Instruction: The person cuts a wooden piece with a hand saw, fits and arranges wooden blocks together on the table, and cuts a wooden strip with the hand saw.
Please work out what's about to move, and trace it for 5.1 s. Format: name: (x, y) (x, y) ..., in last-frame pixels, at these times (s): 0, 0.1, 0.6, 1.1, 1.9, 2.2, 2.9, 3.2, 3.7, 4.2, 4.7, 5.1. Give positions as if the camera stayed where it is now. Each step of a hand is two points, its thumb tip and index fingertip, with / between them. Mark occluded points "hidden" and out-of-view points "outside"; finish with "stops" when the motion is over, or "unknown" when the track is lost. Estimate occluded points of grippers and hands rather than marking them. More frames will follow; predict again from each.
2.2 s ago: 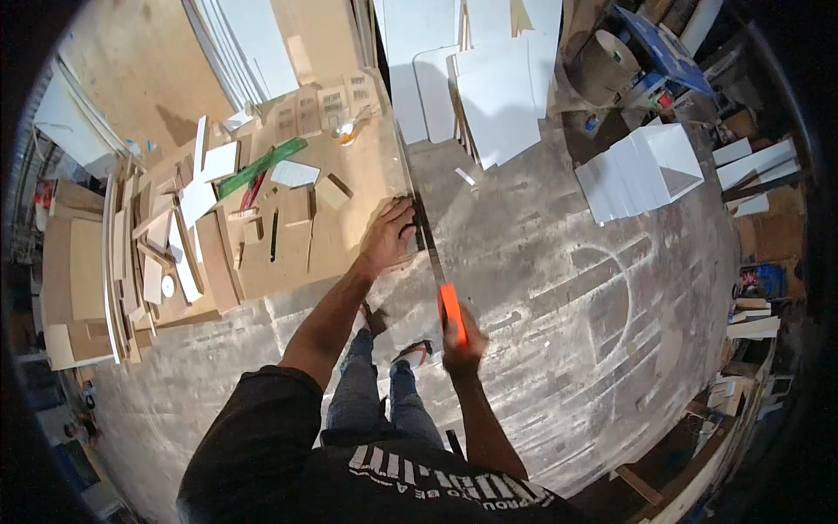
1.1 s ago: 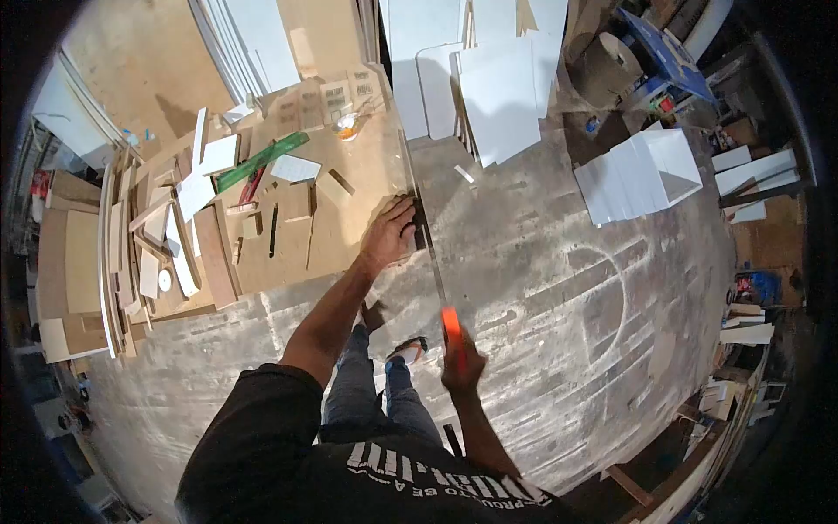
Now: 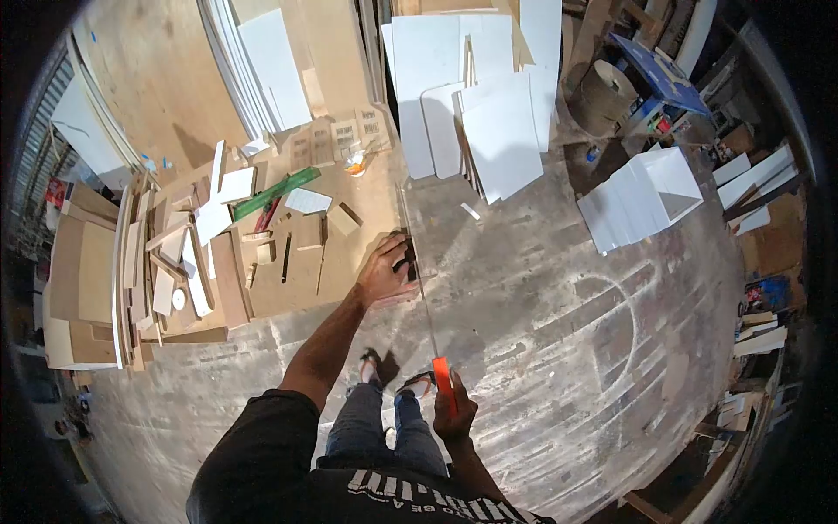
hand saw with orange handle: (431, 327) (427, 327) (418, 321) (416, 312) (414, 292) (416, 290) (416, 326) (418, 337) (415, 302) (413, 278) (415, 324) (418, 329)
right hand: (441, 392)/(449, 374) (434, 390)/(442, 371) (422, 385)/(428, 367) (415, 378)/(421, 361) (413, 359)/(419, 341) (417, 348)/(425, 329) (414, 386)/(421, 369) (414, 385)/(424, 369) (413, 361)/(422, 341) (409, 332)/(420, 310) (409, 377)/(418, 359) (417, 379)/(425, 362)

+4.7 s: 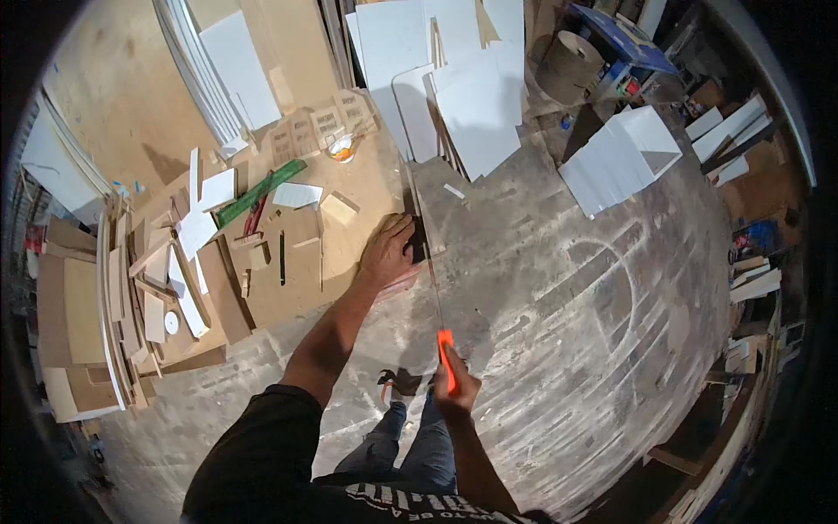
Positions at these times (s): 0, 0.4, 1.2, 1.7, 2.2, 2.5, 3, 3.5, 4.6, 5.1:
hand saw with orange handle: (436, 301) (440, 307) (426, 254) (430, 268) (440, 302) (433, 270) (440, 302) (442, 298) (439, 296) (424, 243)
left hand: (406, 247)/(410, 225) (407, 247)/(410, 225) (405, 238)/(403, 206) (403, 229)/(400, 205) (406, 228)/(403, 205) stops
right hand: (440, 359)/(446, 338) (448, 359)/(453, 340) (436, 305)/(440, 282) (440, 325)/(442, 303) (453, 370)/(454, 350) (445, 330)/(446, 311) (451, 361)/(455, 342) (453, 360)/(456, 340) (449, 359)/(451, 339) (439, 308)/(443, 285)

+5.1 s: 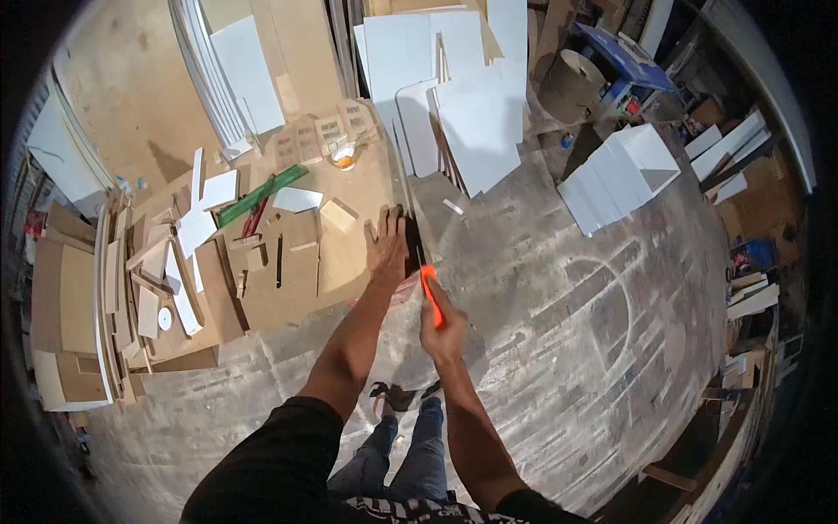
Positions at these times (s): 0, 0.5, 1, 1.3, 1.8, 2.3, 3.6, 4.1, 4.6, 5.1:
hand saw with orange handle: (420, 252) (421, 264) (428, 299) (423, 266) (413, 268) (416, 282) (412, 264) (417, 289) (422, 313) (417, 284)
right hand: (433, 317)/(437, 294) (425, 321)/(429, 301) (433, 353)/(439, 331) (428, 323)/(432, 299) (417, 318)/(423, 293) (425, 338)/(431, 313) (417, 319)/(421, 299) (423, 352)/(430, 328) (425, 374)/(431, 355) (427, 345)/(431, 324)

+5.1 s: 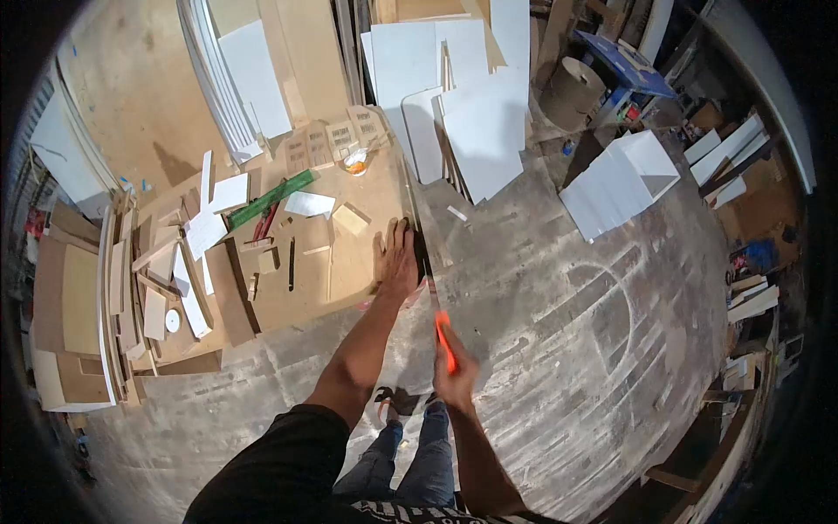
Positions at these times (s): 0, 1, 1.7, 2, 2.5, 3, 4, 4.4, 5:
hand saw with orange handle: (432, 286) (428, 268) (527, 307) (552, 317) (561, 268) (450, 200) (390, 181) stops
small wooden block: hidden hidden (412, 242) (408, 231) (413, 223) (335, 281) (320, 235) (284, 268) (264, 270)
small wooden block: hidden (432, 226) (432, 226) (432, 226) (432, 226) (404, 226) (335, 226) (322, 260) (326, 249)
left hand: (408, 251)/(408, 226) (406, 253)/(406, 229) (402, 242)/(402, 229) (411, 240)/(404, 234) (424, 239)/(422, 229) (338, 272)/(331, 277) (320, 242)/(325, 239) (294, 269)/(293, 260) (276, 269)/(280, 268)
right hand: (442, 345)/(445, 325) (432, 311)/(437, 286) (545, 393)/(547, 373) (576, 388)/(575, 370) (586, 342)/(588, 320) (461, 267)/(454, 243) (340, 234)/(336, 221) (310, 245)/(313, 250) (309, 258)/(315, 235)

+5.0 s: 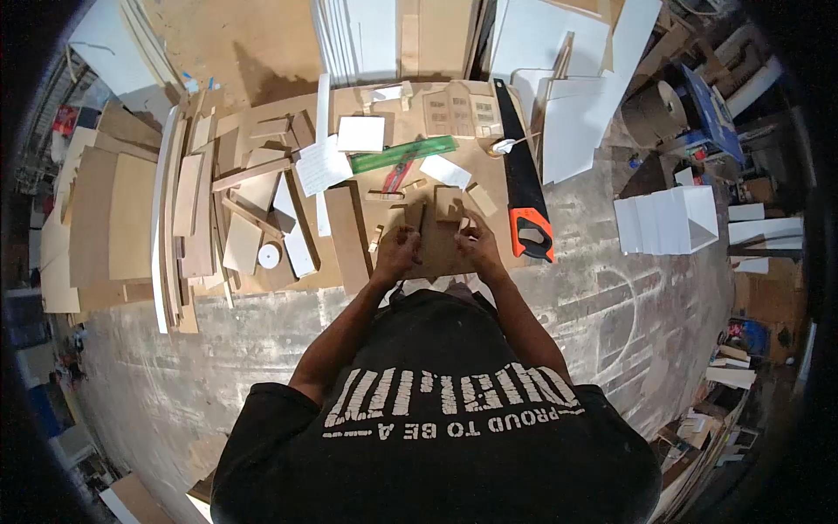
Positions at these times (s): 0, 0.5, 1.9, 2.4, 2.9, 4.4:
small wooden block: (403, 233) (433, 200) (429, 213) stops
small wooden block: (463, 227) (465, 205) (451, 212) (451, 212) (451, 212) hidden
short wooden strip: (385, 195) (385, 195) (390, 197) (392, 197) (378, 209) (437, 200)
left hand: (417, 235)/(416, 232) (434, 203)/(426, 200) (401, 221)/(396, 204) (392, 209)/(393, 193) (375, 229)/(366, 213) (429, 249)/(420, 240)
right hand: (454, 235)/(460, 213) (470, 211)/(473, 205) (475, 223)/(480, 212) (484, 225)/(486, 215) (484, 225)/(486, 217) (436, 184)/(436, 179)

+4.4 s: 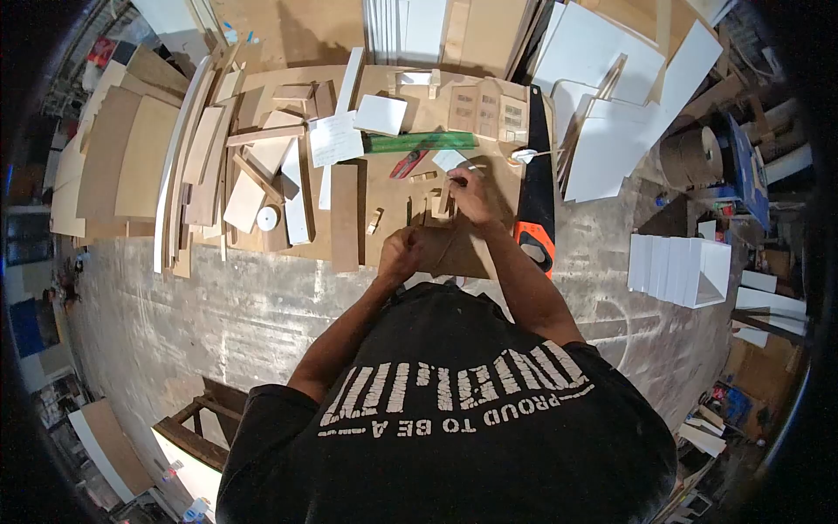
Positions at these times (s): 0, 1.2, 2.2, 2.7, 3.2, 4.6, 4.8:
short wooden strip: (445, 195) (472, 208) (442, 213) (443, 206) (455, 211) (453, 200) (458, 197)
square wooden block: (439, 204) (464, 202) (457, 197) (457, 197) (457, 197) (444, 195) (449, 196)
left hand: (423, 244)/(417, 233) (458, 213)/(443, 191) (435, 213)/(437, 202) (442, 210)/(446, 200) (442, 225)/(441, 219) (443, 228)/(443, 200) (435, 224)/(438, 197)
right hand: (446, 180)/(448, 175) (480, 195)/(477, 192) (455, 224)/(459, 220) (446, 225)/(449, 227) (471, 197)/(467, 198) (452, 213)/(464, 196) (455, 204)/(467, 179)

